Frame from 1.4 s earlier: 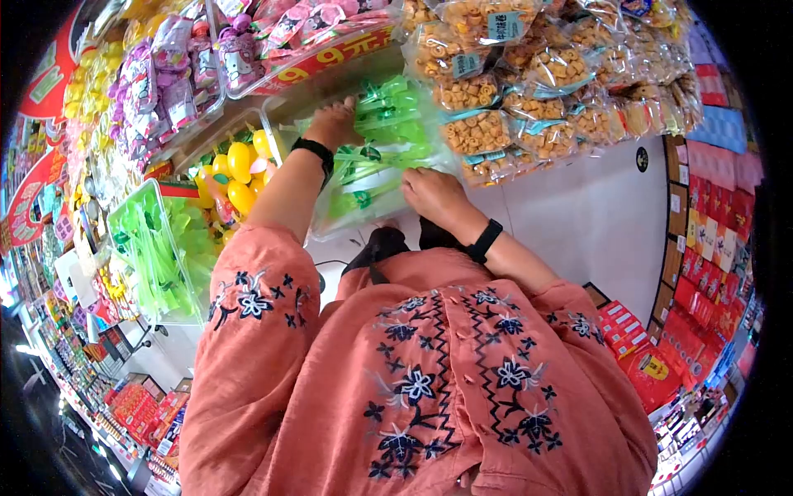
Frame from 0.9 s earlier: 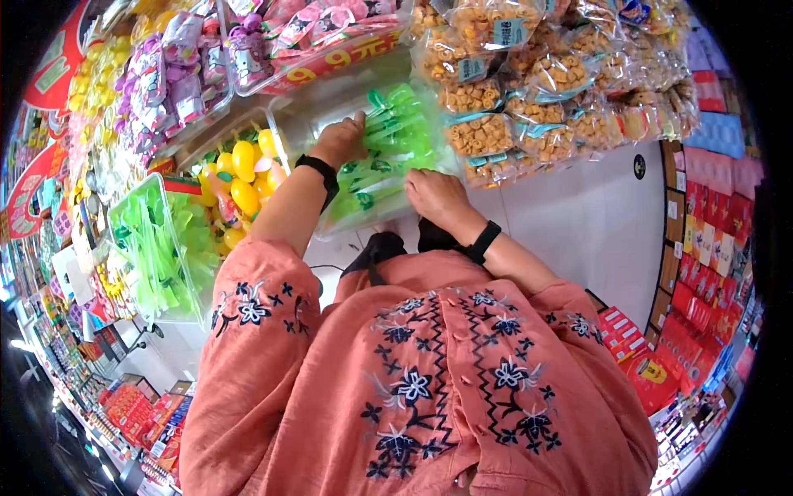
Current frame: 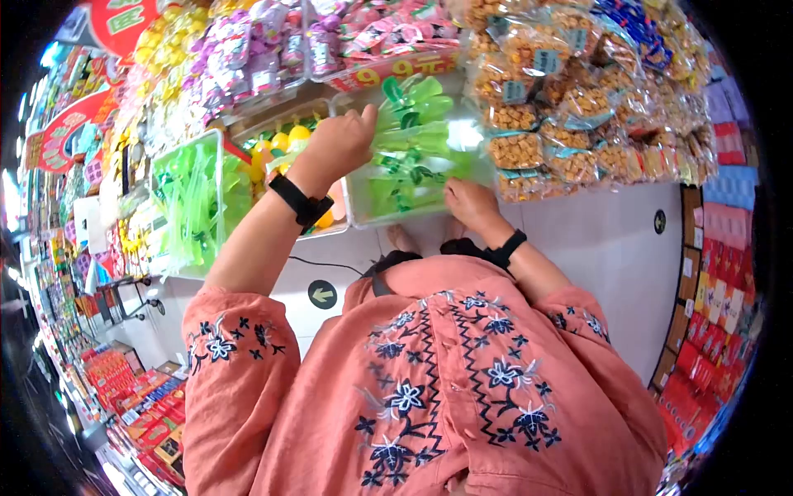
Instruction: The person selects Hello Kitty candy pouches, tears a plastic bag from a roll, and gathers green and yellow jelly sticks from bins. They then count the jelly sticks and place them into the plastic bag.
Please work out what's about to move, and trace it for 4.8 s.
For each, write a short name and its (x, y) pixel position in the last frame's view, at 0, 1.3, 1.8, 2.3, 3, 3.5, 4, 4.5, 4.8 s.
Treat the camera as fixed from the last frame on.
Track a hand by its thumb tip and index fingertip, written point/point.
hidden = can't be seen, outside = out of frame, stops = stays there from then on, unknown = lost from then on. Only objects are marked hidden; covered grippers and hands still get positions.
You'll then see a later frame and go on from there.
small bunch of green jelly sticks: (394, 109) (182, 193) hidden hidden hidden hidden hidden hidden hidden
large bunch of green jelly sticks: (409, 174) (409, 174) (409, 174) (409, 174) (432, 158) (430, 160) (429, 165) (427, 163) (425, 159)
left hand: (361, 140)/(363, 123) (199, 207)/(158, 201) (413, 154)/(388, 132) (406, 163)/(396, 129) (413, 195)/(409, 144) (410, 179)/(400, 154) (425, 183)/(411, 168) (428, 179)/(424, 174) (430, 168)/(423, 168)
right hand: (451, 191)/(456, 194) (442, 190)/(448, 191) (430, 203)/(438, 205) (442, 202)/(446, 202) (439, 194)/(437, 194) (435, 209)/(435, 209) (425, 186)/(428, 185) (424, 170)/(424, 169) (424, 165)/(427, 166)

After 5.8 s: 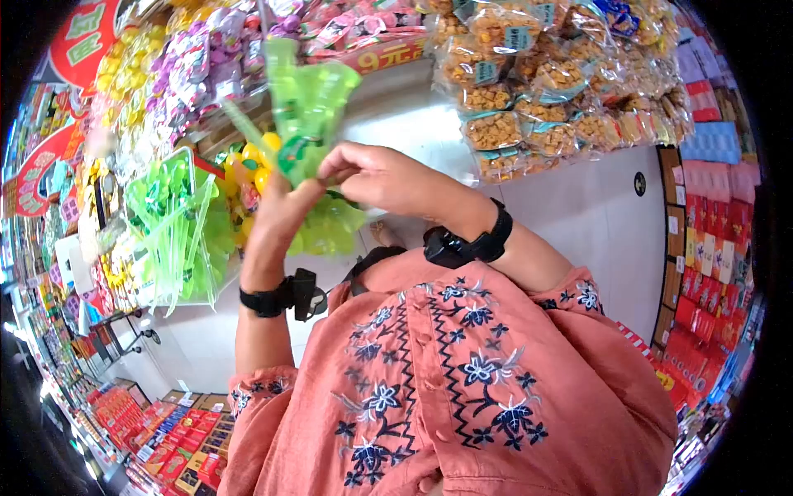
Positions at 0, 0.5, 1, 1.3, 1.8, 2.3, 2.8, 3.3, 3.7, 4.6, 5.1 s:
large bunch of green jelly sticks: (310, 161) (129, 279) (139, 268) (130, 283) (121, 297) (120, 312) (120, 312) (120, 312) (120, 312) hidden hidden
green rose-shaped jelly stick: hidden hidden (202, 228) (195, 242) (192, 251) (194, 225) (178, 235) (164, 230) (179, 206) (257, 149) (318, 153)
left hand: (320, 182)/(317, 163) (136, 267)/(139, 255) (148, 257)/(144, 245) (148, 261)/(131, 248) (148, 271)/(125, 266) (140, 269)/(124, 261) (146, 273)/(130, 260) (124, 291)/(114, 285) (128, 295)/(122, 288) (215, 183)/(226, 161) (273, 139)/(292, 131)
right hand: (342, 188)/(322, 178) (200, 273)/(190, 256) (210, 199)/(220, 184) (191, 210)/(206, 198) (189, 199)/(196, 204) (188, 164)/(200, 172) (170, 174)/(184, 180) (149, 182)/(166, 185) (169, 145)/(184, 154) (354, 91)/(347, 104) (388, 148)/(381, 156)

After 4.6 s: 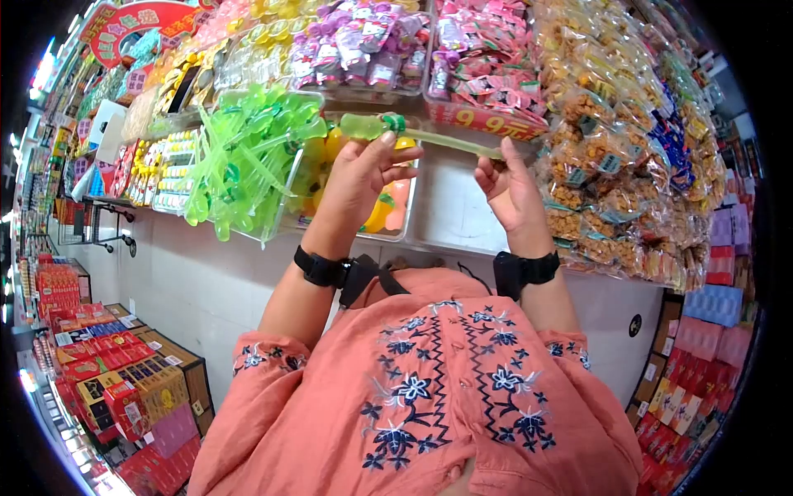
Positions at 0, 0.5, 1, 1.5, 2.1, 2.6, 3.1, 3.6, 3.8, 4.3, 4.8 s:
green rose-shaped jelly stick: (424, 136) (476, 168) (500, 193) (505, 195) (483, 181) (452, 178) (448, 183) stops
left hand: (386, 136)/(397, 127) (460, 138)/(468, 142) (502, 159)/(502, 160) (512, 163)/(511, 168) (481, 149)/(488, 155) (450, 141)/(461, 145) (446, 146)/(454, 152) stops
right hand: (509, 142)/(496, 148) (522, 194)/(506, 197) (507, 213)/(501, 217) (506, 215)/(498, 217) (483, 196)/(475, 194) (488, 137)/(473, 143) (480, 130)/(472, 136) (489, 138)/(483, 144) (490, 139)/(484, 145) (485, 141)/(482, 145) (480, 142)/(478, 143)

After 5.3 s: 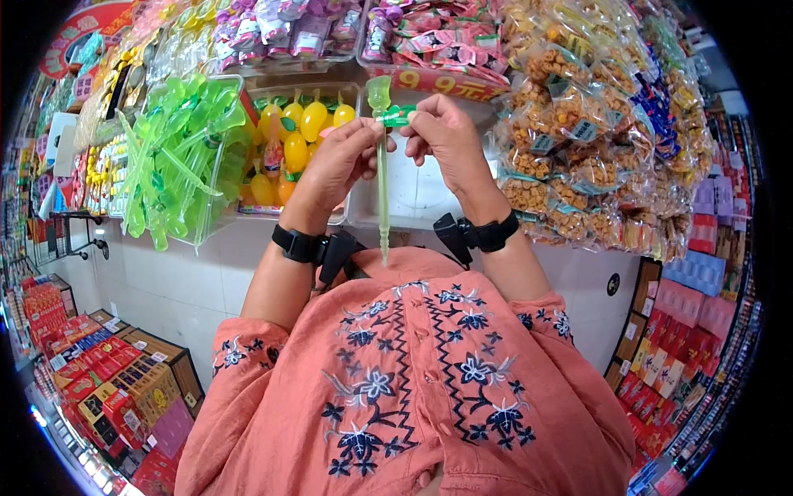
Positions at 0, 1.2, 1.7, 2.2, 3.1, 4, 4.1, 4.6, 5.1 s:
green rose-shaped jelly stick: (382, 169) (376, 172) (394, 153) (421, 141) (428, 131) (429, 136) stops
left hand: (377, 122)/(385, 135) (381, 122)/(383, 138) (405, 119)/(401, 129) (403, 119)/(398, 118) (350, 138)/(353, 139) (353, 146)/(355, 147) (353, 146)/(355, 148) (337, 139)/(341, 138) (154, 157)/(146, 156)
right hand: (415, 114)/(415, 114) (415, 119)/(410, 122) (400, 146)/(397, 150) (421, 135)/(415, 139) (429, 127)/(422, 128) (425, 132)/(418, 135) (423, 132)/(417, 137) (419, 119)/(416, 121) (391, 110)/(387, 115)

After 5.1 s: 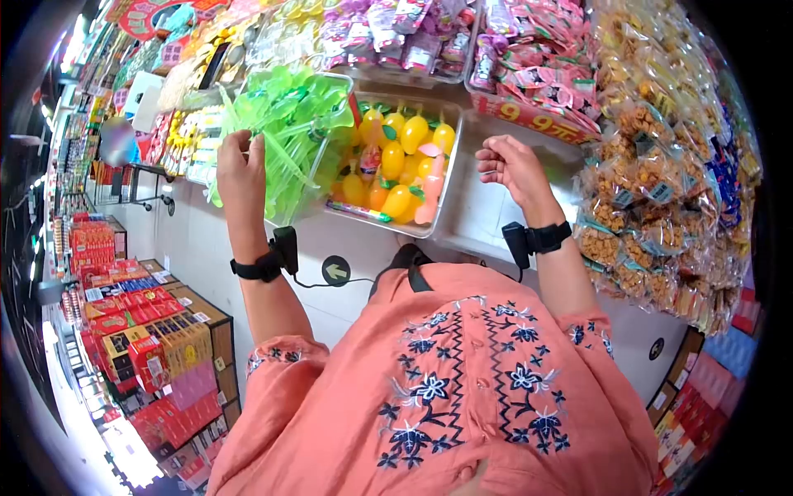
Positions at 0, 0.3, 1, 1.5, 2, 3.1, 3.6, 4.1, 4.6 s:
green rose-shaped jelly stick: hidden (226, 117) (231, 105) (456, 131) (508, 164) (516, 175) stops
left hand: (258, 137)/(249, 134) (227, 128)/(215, 125) (219, 138)/(214, 139) (406, 170)/(411, 166) (465, 188)/(464, 179) (447, 193)/(438, 178) (438, 189)/(432, 176) (445, 188)/(438, 177) unknown
right hand: (493, 141)/(489, 145) (486, 146)/(482, 152) (488, 155)/(482, 160) (483, 144)/(461, 139) (530, 168)/(510, 159) (522, 168)/(518, 167) (519, 173)/(512, 174) (519, 174)/(514, 175) (523, 179)/(517, 180)

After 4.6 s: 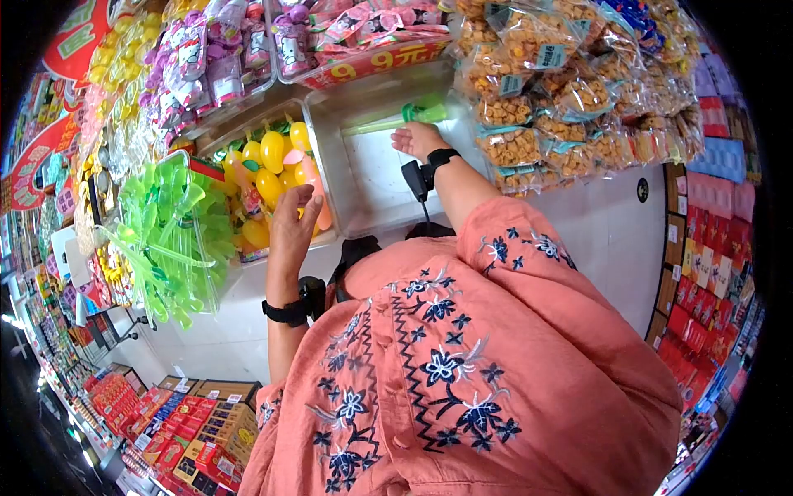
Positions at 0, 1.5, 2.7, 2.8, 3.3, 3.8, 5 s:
green rose-shaped jelly stick: hidden hidden hidden hidden hidden (144, 274) (172, 269)
right hand: (405, 122)/(401, 125) (414, 116)/(410, 123) (413, 114)/(419, 109) (408, 108)/(422, 103) (242, 158)/(244, 155) (169, 268)/(176, 261) (158, 211)/(160, 209)

